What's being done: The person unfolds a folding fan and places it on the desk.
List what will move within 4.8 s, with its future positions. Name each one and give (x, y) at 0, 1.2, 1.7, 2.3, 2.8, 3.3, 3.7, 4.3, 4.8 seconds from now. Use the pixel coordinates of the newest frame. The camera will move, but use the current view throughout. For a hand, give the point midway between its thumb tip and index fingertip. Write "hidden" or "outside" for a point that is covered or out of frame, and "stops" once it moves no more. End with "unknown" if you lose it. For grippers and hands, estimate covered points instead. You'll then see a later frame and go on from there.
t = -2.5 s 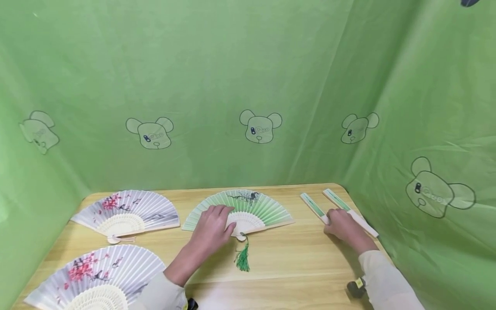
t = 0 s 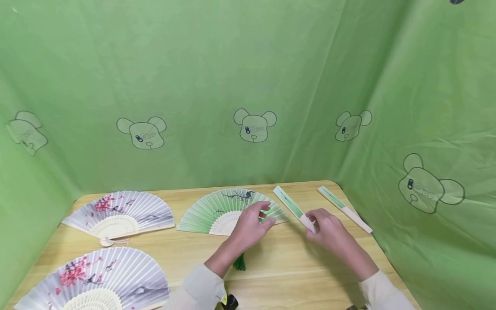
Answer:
green folding fan: (300, 215) (283, 218) (274, 223) (258, 228) (247, 228) (234, 233) (229, 239) (227, 246) (226, 245)
left hand: (285, 209) (290, 209) (282, 212) (266, 214) (256, 221) (244, 230) (240, 239) (237, 245) (236, 245)
right hand: (320, 221) (301, 225) (292, 227) (274, 232) (262, 233) (250, 239) (245, 245) (242, 253) (242, 253)

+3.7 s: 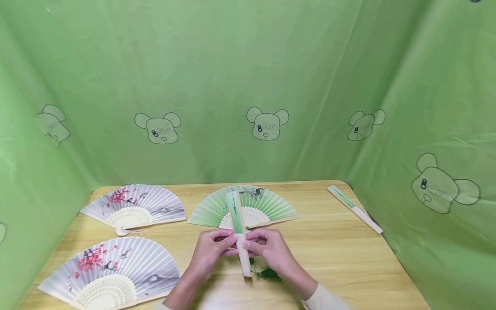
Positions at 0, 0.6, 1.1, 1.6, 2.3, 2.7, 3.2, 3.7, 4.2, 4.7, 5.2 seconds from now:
left hand: (250, 234) (247, 240) (246, 239) (246, 239) (244, 240) (243, 243) (240, 244) (238, 242) (234, 240) stops
right hand: (255, 240) (252, 248) (252, 247) (253, 247) (256, 247) (257, 251) (259, 251) (262, 248) (263, 246) (266, 246) (268, 243)

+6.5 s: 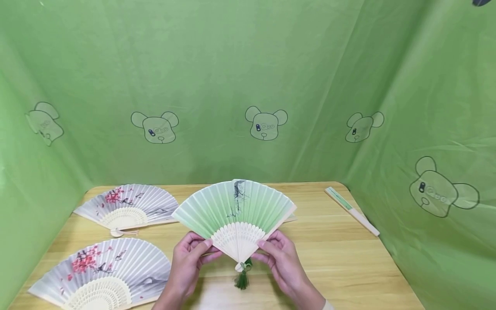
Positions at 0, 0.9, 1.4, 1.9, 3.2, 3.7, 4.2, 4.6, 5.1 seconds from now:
green folding fan: (236, 220) (238, 215) (240, 212) (240, 210) (243, 205) (242, 202) (244, 200) (247, 200) (248, 200)
left hand: (223, 240) (222, 236) (222, 236) (223, 235) (218, 231) (209, 227) (204, 226) (200, 226) (196, 225)
right hand: (271, 235) (275, 231) (278, 230) (279, 229) (283, 226) (293, 220) (300, 219) (310, 218) (317, 212)

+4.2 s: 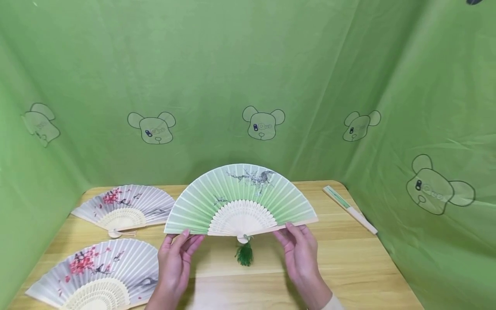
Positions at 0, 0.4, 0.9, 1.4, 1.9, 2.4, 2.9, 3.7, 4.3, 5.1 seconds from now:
green folding fan: (242, 200) (245, 199) (246, 199) (252, 206) (245, 217) (245, 235) (247, 252) (246, 261) stops
left hand: (202, 226) (197, 226) (193, 225) (197, 233) (190, 244) (188, 264) (190, 277) (187, 284) (185, 283) (189, 280)
right hand: (298, 218) (307, 217) (315, 211) (324, 216) (323, 233) (327, 256) (330, 274) (333, 288) (330, 284) (326, 282)

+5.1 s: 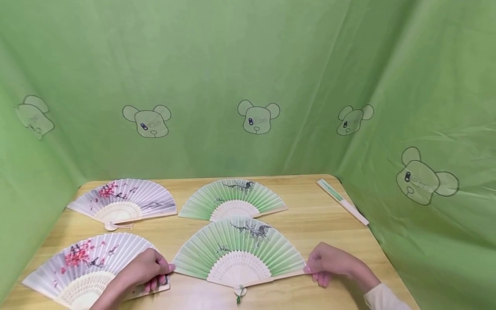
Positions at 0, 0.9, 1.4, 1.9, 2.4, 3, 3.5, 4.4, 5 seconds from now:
left hand: (185, 271) (185, 264) (194, 247) (205, 231) (215, 223) (223, 218) (233, 213) (248, 208) (258, 205)
right hand: (319, 272) (324, 246) (331, 230) (342, 217) (351, 211) (357, 208) (359, 210) (357, 215) (354, 219)

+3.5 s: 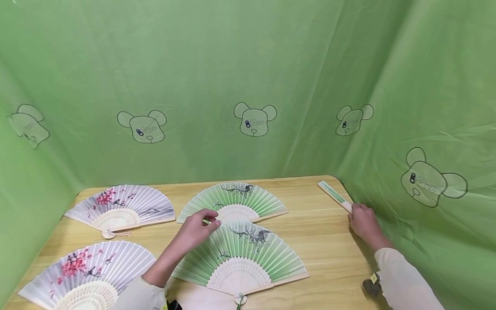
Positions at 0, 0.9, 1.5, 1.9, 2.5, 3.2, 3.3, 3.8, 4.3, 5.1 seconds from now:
green folding fan: (345, 204) (341, 206) (339, 210) (337, 211) (327, 215) (315, 216) (314, 216) (310, 217) (305, 218) (296, 219)
left hand: (231, 218) (247, 212) (257, 209) (264, 207) (269, 204) (276, 203) (277, 203) (283, 202) (287, 201) (296, 204)
right hand: (362, 212) (359, 217) (356, 221) (353, 222) (344, 225) (335, 228) (334, 228) (331, 228) (327, 228) (319, 229)

